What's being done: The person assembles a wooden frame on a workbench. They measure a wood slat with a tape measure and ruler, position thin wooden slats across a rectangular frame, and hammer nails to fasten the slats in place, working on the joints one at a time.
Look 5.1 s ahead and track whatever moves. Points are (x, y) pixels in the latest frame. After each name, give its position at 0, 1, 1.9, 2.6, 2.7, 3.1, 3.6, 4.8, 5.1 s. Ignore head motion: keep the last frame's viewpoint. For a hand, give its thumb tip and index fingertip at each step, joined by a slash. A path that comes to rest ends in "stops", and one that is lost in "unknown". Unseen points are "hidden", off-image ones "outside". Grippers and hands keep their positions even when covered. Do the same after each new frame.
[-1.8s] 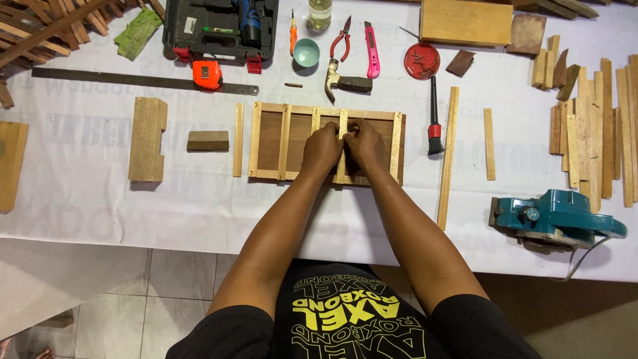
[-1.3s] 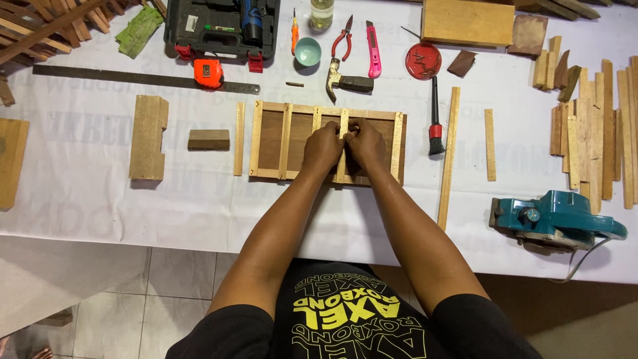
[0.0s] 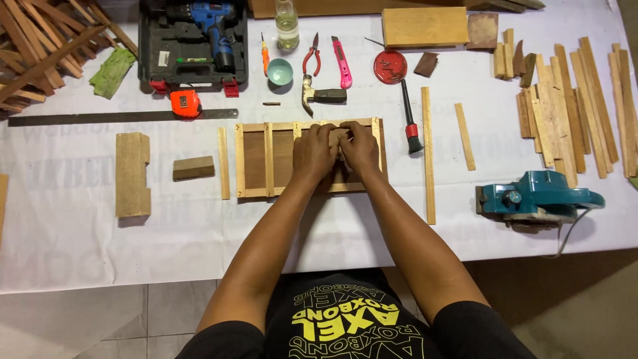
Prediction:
small metal nail: hidden hidden hidden hidden hidden (402, 58) (402, 58) (402, 75) (380, 99)
left hand: (337, 143)/(331, 127) (413, 97)/(410, 84) (397, 75)/(394, 72) (392, 73)/(384, 73) (394, 66)/(389, 67) (398, 60)/(398, 59) (399, 58)/(399, 59) (401, 74)/(398, 77) (379, 98)/(377, 98)
right hand: (340, 135)/(343, 125) (417, 103)/(419, 96) (402, 73)/(402, 68) (400, 74)/(401, 73) (403, 66)/(404, 63) (409, 57)/(408, 57) (408, 59)/(403, 63) (409, 73)/(404, 74) (386, 95)/(383, 96)

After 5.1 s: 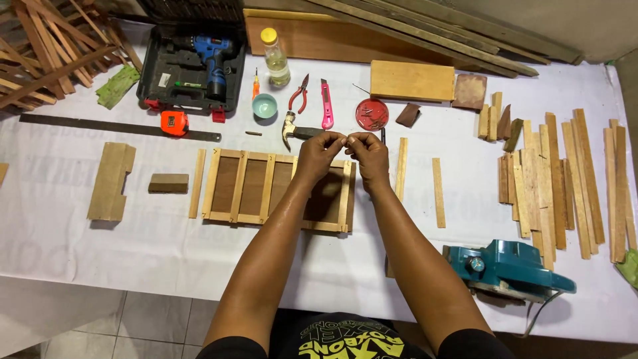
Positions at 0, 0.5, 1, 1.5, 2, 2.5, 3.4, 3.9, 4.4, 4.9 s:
small metal nail: (346, 141) (308, 157) (303, 162) stops
left hand: (343, 140)/(343, 140) (294, 158)/(296, 156) (291, 174)/(288, 166) (293, 175)/(291, 163) (292, 176)/(291, 163) (295, 177)/(291, 166) (296, 177)/(291, 166) (294, 177)/(291, 166) (293, 175)/(288, 165) (284, 160)/(280, 147)
right hand: (351, 138)/(350, 138) (305, 154)/(306, 155) (298, 158)/(303, 160) (298, 160)/(302, 162) (294, 152)/(297, 152) (291, 154)/(295, 152) (290, 153)/(293, 150) (289, 156)/(291, 153) (289, 155)/(292, 146) (285, 152)/(288, 143)

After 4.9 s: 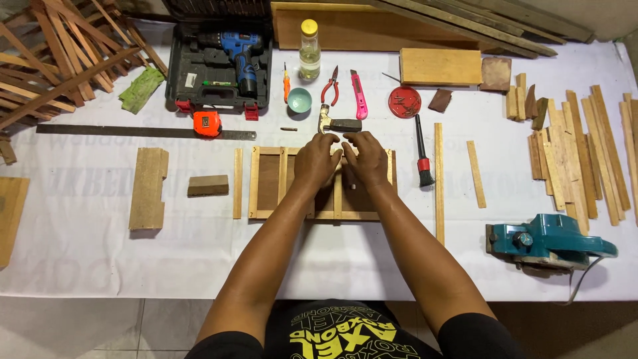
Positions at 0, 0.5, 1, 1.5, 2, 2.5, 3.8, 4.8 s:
claw hammer with black handle: (336, 124) (336, 124) (336, 124) (339, 119) (362, 125) (356, 137) (356, 144) (357, 146)
left hand: (341, 152)/(336, 140) (341, 144)/(336, 131) (337, 150)/(335, 137) (337, 155)/(335, 139) (345, 175)/(338, 158) (349, 190)/(342, 166) (350, 190)/(343, 172) (351, 188)/(343, 172)
right hand: (344, 144)/(347, 135) (342, 137)/(342, 127) (343, 146)/(342, 137) (338, 143)/(344, 135) (359, 149)/(364, 143) (353, 167)/(358, 156) stops

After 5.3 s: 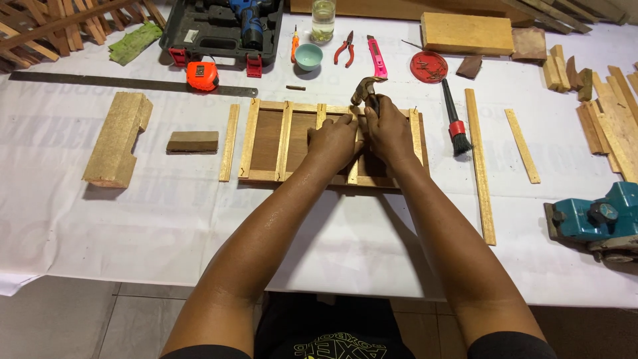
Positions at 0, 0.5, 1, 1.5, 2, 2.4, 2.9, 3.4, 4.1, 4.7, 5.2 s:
claw hammer with black handle: (370, 99) (369, 99) (375, 81) (353, 68) (340, 91) (339, 91) (360, 67) stops
left hand: (362, 145)/(354, 125) (362, 141)/(355, 124) (368, 129)/(352, 121) (336, 87)/(339, 59) (328, 104)/(326, 86) (331, 104)/(325, 87) (354, 68)/(351, 53) (437, 64)/(436, 48) (436, 58)/(436, 50) (427, 68)/(420, 69) (431, 52)/(425, 52)
right hand: (368, 107)/(376, 101) (367, 110)/(376, 103) (376, 92)/(381, 78) (358, 79)/(359, 63) (343, 98)/(342, 84) (342, 96)/(343, 79) (357, 67)/(358, 56) (452, 56)/(457, 43) (454, 59)/(455, 46) (434, 66)/(434, 62) (439, 52)/(438, 53)

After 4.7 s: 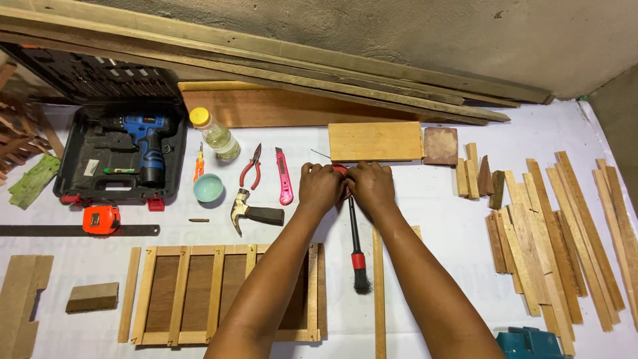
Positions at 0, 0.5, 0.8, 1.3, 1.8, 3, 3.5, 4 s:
small metal nail: hidden hidden (342, 174) (354, 179) (352, 176) (252, 269) (258, 290) (264, 313)
left hand: (341, 181)/(336, 180) (339, 176)/(334, 172) (338, 177)/(336, 176) (346, 181)/(345, 174) (346, 175)/(345, 171) (244, 270)/(248, 262) (254, 301)/(254, 291) (253, 351)/(247, 337)
right hand: (347, 182)/(348, 176) (346, 176)/(347, 174) (349, 178)/(350, 174) (362, 178)/(362, 177) (360, 175)/(359, 175) (250, 270)/(258, 256) (258, 290)/(268, 283) (266, 316)/(270, 309)

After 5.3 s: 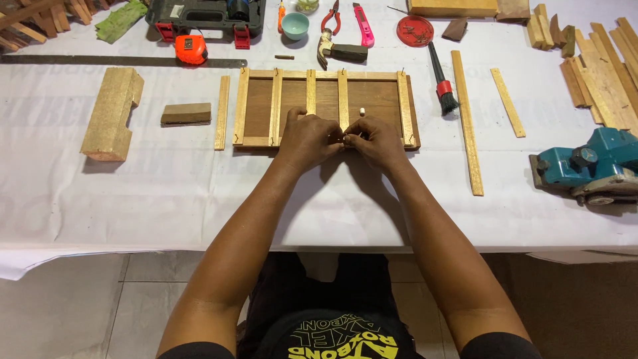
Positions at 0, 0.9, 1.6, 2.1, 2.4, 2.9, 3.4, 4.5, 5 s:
claw hammer with black handle: (338, 50) (338, 50) (338, 50) (338, 50) (338, 50) (338, 50) (338, 50) (348, 31) (367, 69)
left hand: (344, 147)/(336, 140) (344, 145)/(337, 139) (344, 142)/(341, 137) (345, 141)/(343, 135) (344, 139)/(342, 134) (345, 136)/(343, 127) (349, 70)/(346, 59) (342, 46)/(341, 32) (366, 78)/(363, 65)
right hand: (346, 138)/(348, 135) (345, 139)/(347, 135) (358, 140)/(358, 130) (358, 141)/(360, 135) (355, 140)/(358, 135) (358, 132)/(358, 120) (356, 72)/(359, 56) (351, 37)/(358, 36) (367, 74)/(371, 67)

